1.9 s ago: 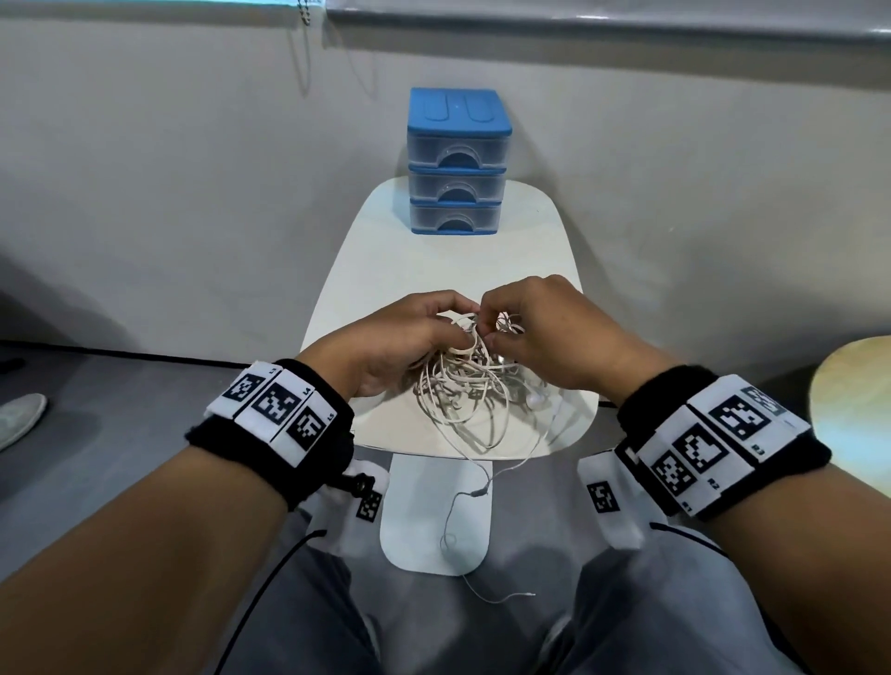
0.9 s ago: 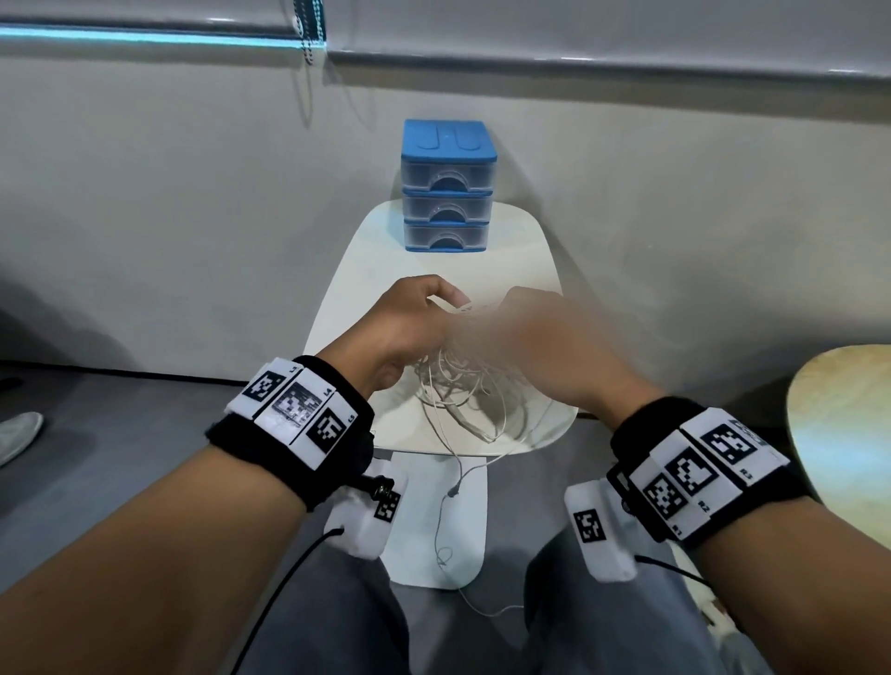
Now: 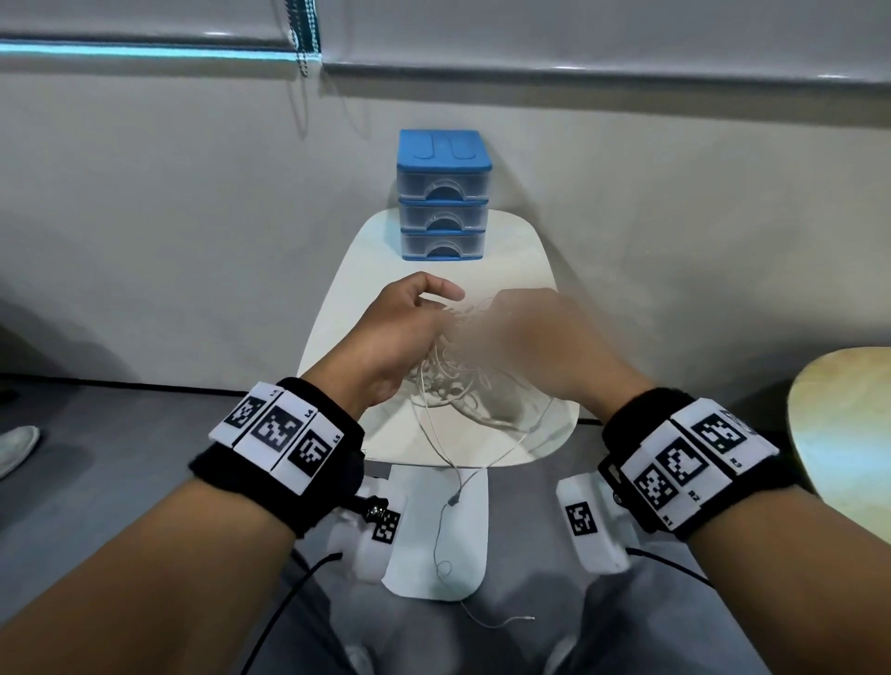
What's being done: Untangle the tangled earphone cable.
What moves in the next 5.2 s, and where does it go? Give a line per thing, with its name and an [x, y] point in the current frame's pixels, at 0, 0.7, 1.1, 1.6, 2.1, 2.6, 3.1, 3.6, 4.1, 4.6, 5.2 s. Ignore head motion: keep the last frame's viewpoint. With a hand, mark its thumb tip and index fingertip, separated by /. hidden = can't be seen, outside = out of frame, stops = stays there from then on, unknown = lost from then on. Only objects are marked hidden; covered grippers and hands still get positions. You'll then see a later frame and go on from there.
tangled bundle of white earphones: [448, 367] [447, 353] [448, 363] [458, 353] [463, 357] [483, 376] [484, 373] [483, 373] [488, 369] [482, 362] [467, 372]
left hand: [447, 332]/[462, 302] [445, 318]/[458, 297] [456, 323]/[459, 307] [454, 325]/[463, 296] [457, 312]/[465, 294] [497, 350]/[486, 321] [500, 343]/[488, 321] [490, 339]/[481, 315] [491, 337]/[480, 293] [501, 327]/[482, 270] [502, 318]/[484, 304]
right hand: [484, 331]/[489, 337] [477, 319]/[479, 328] [476, 329]/[485, 342] [488, 315]/[492, 329] [490, 325]/[494, 327] [498, 336]/[501, 342] [489, 325]/[500, 334] [485, 319]/[501, 330] [486, 309]/[496, 324] [491, 303]/[504, 315] [493, 321]/[501, 332]

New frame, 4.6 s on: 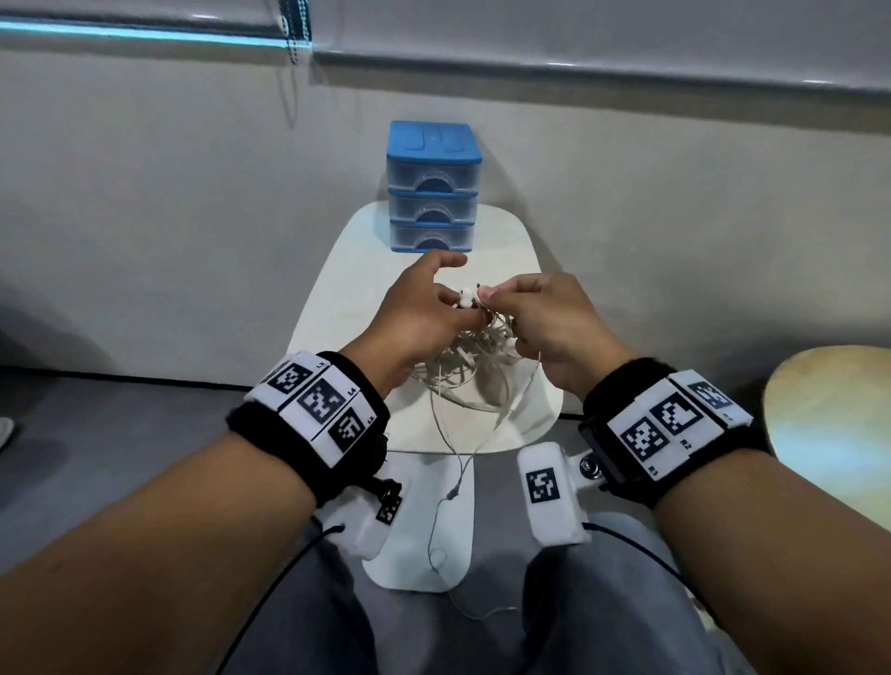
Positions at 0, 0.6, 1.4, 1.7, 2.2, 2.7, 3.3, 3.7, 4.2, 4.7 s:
tangled bundle of white earphones: [469, 351] [454, 360] [461, 362] [472, 370] [472, 373] [469, 373] [462, 363] [451, 366] [442, 360] [434, 358]
single white earphone cable: hidden hidden hidden hidden [605, 381] [542, 317] [610, 336] [547, 448] [533, 450] [530, 451]
left hand: [488, 316]/[470, 260] [489, 306]/[472, 293] [432, 336]/[462, 289] [487, 350]/[511, 310] [491, 332]/[491, 332] [485, 335]/[486, 340] [470, 365]/[452, 340] [467, 351]/[447, 341] [441, 374]/[426, 346] [433, 342]/[401, 346]
right hand: [479, 292]/[491, 304] [480, 310]/[488, 321] [509, 294]/[498, 307] [530, 294]/[520, 302] [520, 324]/[532, 338] [541, 229]/[538, 243] [617, 208]/[644, 210] [442, 418]/[482, 414] [470, 407]/[477, 406] [478, 402]/[462, 389]

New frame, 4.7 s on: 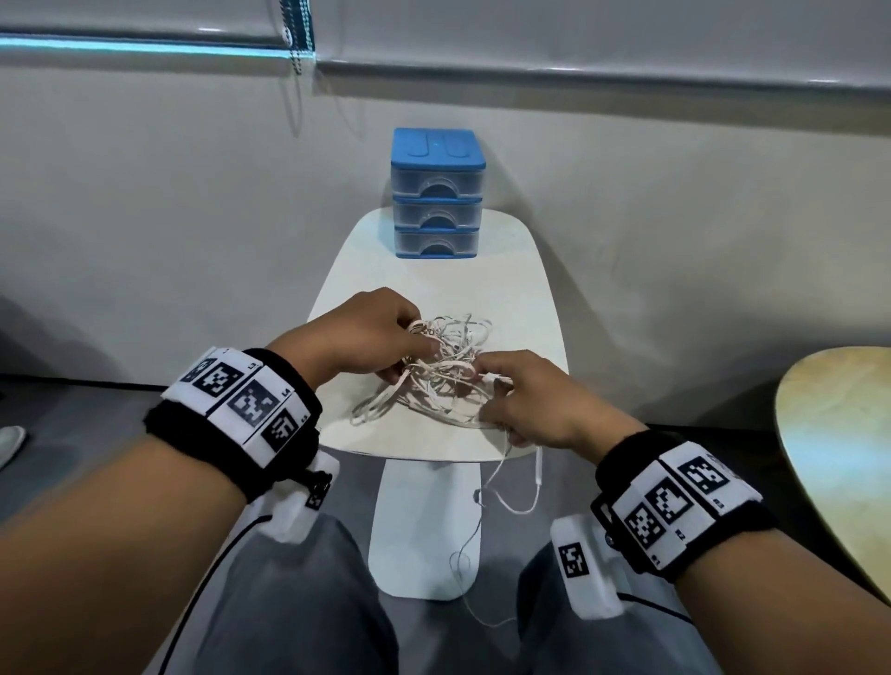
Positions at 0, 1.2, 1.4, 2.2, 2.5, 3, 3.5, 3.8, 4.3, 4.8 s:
tangled bundle of white earphones: [440, 365] [452, 371] [456, 369] [454, 366] [460, 363] [471, 359] [447, 374] [443, 389] [436, 381] [454, 391]
single white earphone cable: [537, 459] [566, 322] [565, 344] [556, 387] [561, 320] [543, 297] [554, 268] [546, 272] [542, 294] [550, 308]
left hand: [438, 349]/[406, 353] [461, 327]/[448, 348] [449, 345]/[453, 352] [453, 332]/[458, 338] [454, 333]/[458, 336] [470, 326]/[445, 323] [471, 320]/[485, 306] [475, 348]/[503, 324] [440, 320]/[439, 321] [471, 378]/[463, 332]
right hand: [484, 409]/[468, 397] [558, 213]/[524, 240] [492, 303]/[511, 327] [475, 351]/[497, 366] [535, 295]/[549, 318] [515, 267]/[520, 290] [551, 256]/[580, 272] [519, 262]/[520, 282] [546, 299]/[548, 312] [502, 264]/[500, 297]

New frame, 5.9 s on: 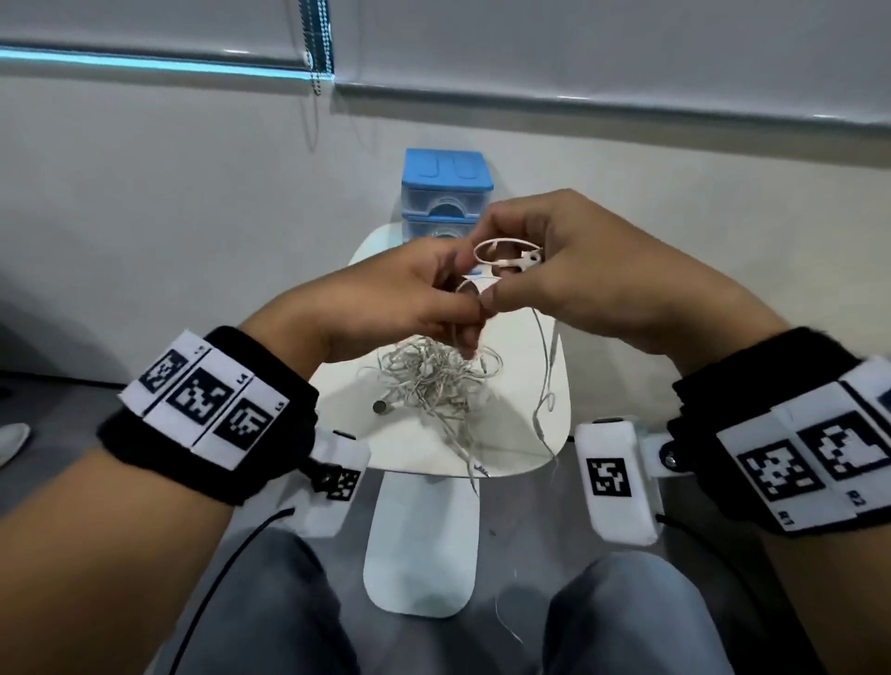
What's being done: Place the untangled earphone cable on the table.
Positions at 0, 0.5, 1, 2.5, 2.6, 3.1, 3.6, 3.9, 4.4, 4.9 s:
single white earphone cable: [504, 267] [476, 315] [489, 291] [497, 207] [517, 173] [505, 160] [450, 114] [482, 52] [550, 186] [453, 138]
left hand: [486, 324]/[508, 293] [450, 195]/[492, 259] [492, 258]/[509, 251] [511, 257]/[531, 243] [503, 223]/[500, 263] [439, 169]/[445, 220] [361, 114]/[389, 164] [433, 155]/[442, 191] [450, 237]/[452, 274] [453, 108]/[470, 162]
right hand: [486, 305]/[466, 276] [489, 282]/[425, 208] [479, 263]/[481, 226] [522, 196]/[506, 167] [552, 151]/[545, 128] [586, 235]/[572, 284] [528, 187]/[507, 246] [523, 123]/[487, 173] [771, 106]/[746, 122] [584, 306]/[578, 292]

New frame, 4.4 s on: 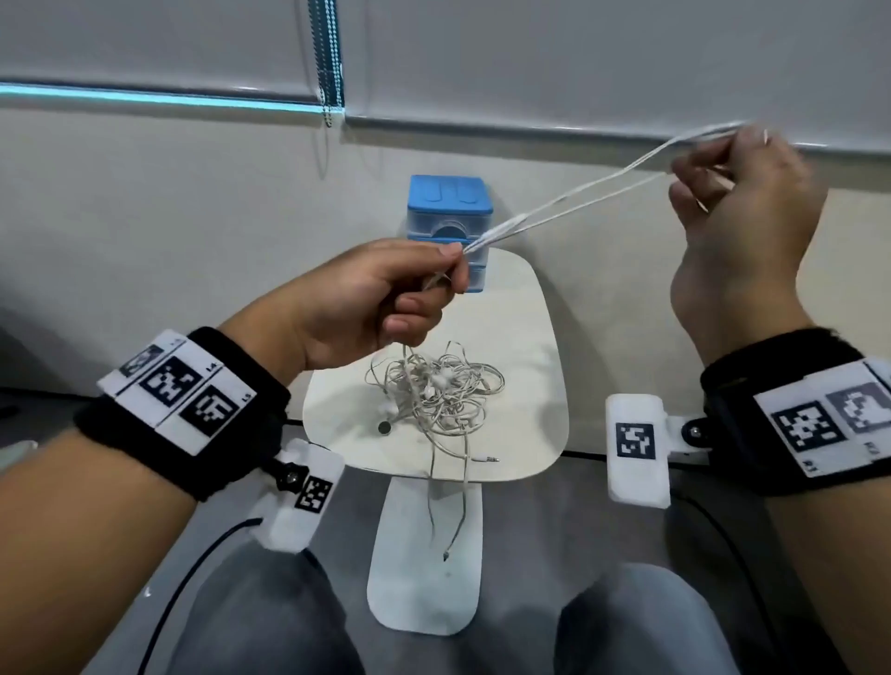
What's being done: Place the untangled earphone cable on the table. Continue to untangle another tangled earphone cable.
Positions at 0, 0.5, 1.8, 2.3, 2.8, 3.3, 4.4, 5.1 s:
single white earphone cable: [543, 212] [459, 171] [475, 243] [453, 299] [448, 299] [458, 305] stops
left hand: [456, 256]/[458, 288] [458, 146]/[473, 190] [404, 244]/[421, 248] [408, 321]/[389, 323] [400, 315]/[392, 301] [403, 303]/[405, 283] [445, 377]/[447, 372] [429, 377]/[425, 392]
right hand: [735, 142]/[713, 156] [579, 319]/[573, 306] [557, 245]/[556, 265] [510, 326]/[496, 319] [509, 320]/[488, 309] [499, 323]/[483, 303] [478, 462]/[484, 437] [468, 461]/[491, 411]

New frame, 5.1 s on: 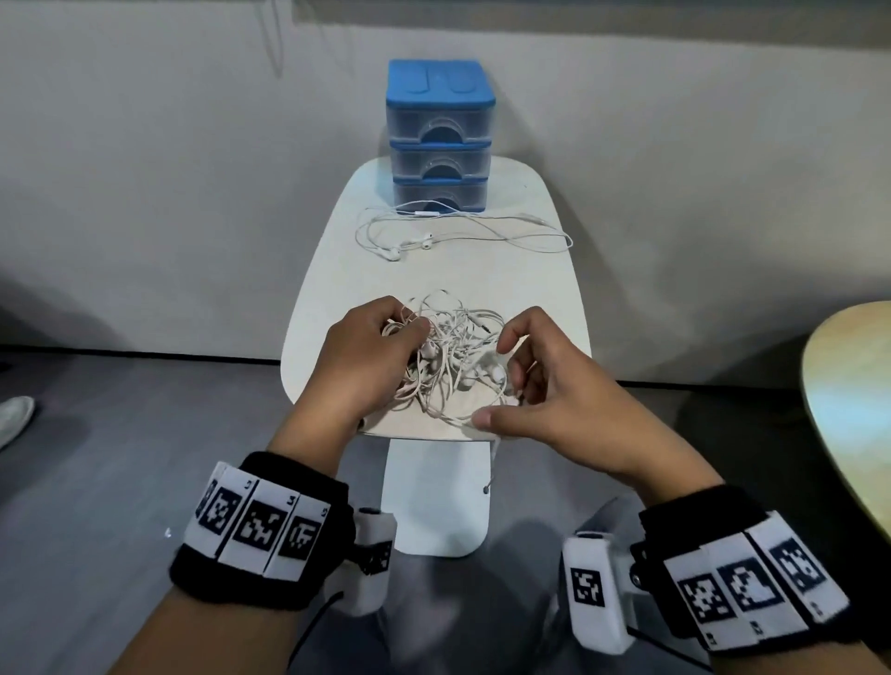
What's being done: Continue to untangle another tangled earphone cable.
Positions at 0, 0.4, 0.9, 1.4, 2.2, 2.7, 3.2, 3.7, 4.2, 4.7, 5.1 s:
tangled bundle of white earphones: [445, 356] [438, 356] [434, 356] [446, 354] [485, 368] [485, 346] [480, 338] [479, 324] [466, 333] [483, 355] [488, 352]
left hand: [424, 320]/[420, 339] [420, 318]/[418, 337] [403, 318]/[407, 334] [383, 322]/[401, 323] [434, 380]/[457, 344] [468, 358]/[472, 318] [463, 358]/[475, 290] [477, 324]/[468, 249] [424, 301]/[460, 234] [479, 276]/[485, 233] [486, 243]/[481, 208]
right hand: [475, 421]/[500, 359] [472, 423]/[481, 416] [507, 378]/[506, 385] [503, 365]/[505, 373] [525, 362]/[527, 375] [535, 339]/[536, 346] [509, 353]/[514, 359] [523, 294]/[539, 281] [474, 310]/[489, 312] [488, 315]/[502, 320] [500, 251]/[509, 285]

